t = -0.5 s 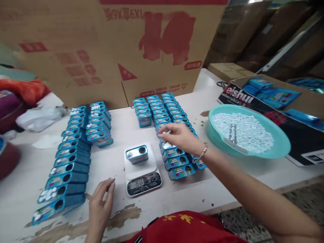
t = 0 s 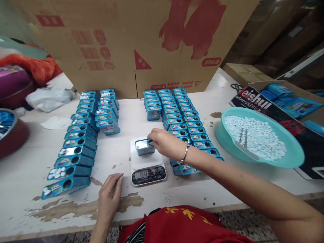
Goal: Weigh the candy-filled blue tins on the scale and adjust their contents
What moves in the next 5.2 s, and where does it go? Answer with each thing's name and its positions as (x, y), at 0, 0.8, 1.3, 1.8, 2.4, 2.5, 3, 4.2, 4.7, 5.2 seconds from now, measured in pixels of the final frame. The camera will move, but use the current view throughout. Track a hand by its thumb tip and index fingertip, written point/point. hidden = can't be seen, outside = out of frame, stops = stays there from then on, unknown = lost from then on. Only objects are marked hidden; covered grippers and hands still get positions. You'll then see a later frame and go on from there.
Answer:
blue candy tin: (145, 146) (145, 146) (145, 146) (145, 146) (145, 146) (145, 146) (154, 116) (158, 116) stops
blue candy tin: (111, 130) (111, 130) (111, 130) (111, 130) (111, 130) (111, 130) (111, 130) (155, 145) (148, 145) (148, 145)
pinch of small white candies: hidden hidden hidden (162, 136) (153, 138) (156, 135) (208, 135) (225, 149) (171, 137) (159, 135)
left hand: (122, 179)/(124, 175) (122, 179)/(124, 178) (122, 179)/(124, 178) (122, 178)/(124, 178) (123, 176)/(123, 172) (130, 170)/(121, 159) (152, 119)/(151, 113) (154, 145)/(152, 145) (125, 148)/(120, 141) (117, 166)/(114, 164)
right hand: (151, 141)/(148, 145) (155, 139)/(148, 142) (153, 141)/(145, 142) (160, 135)/(157, 135) (153, 138)/(149, 138) (157, 134)/(153, 134) (210, 132)/(203, 131) (228, 146)/(220, 142) (174, 137)/(169, 137) (160, 136)/(157, 135)

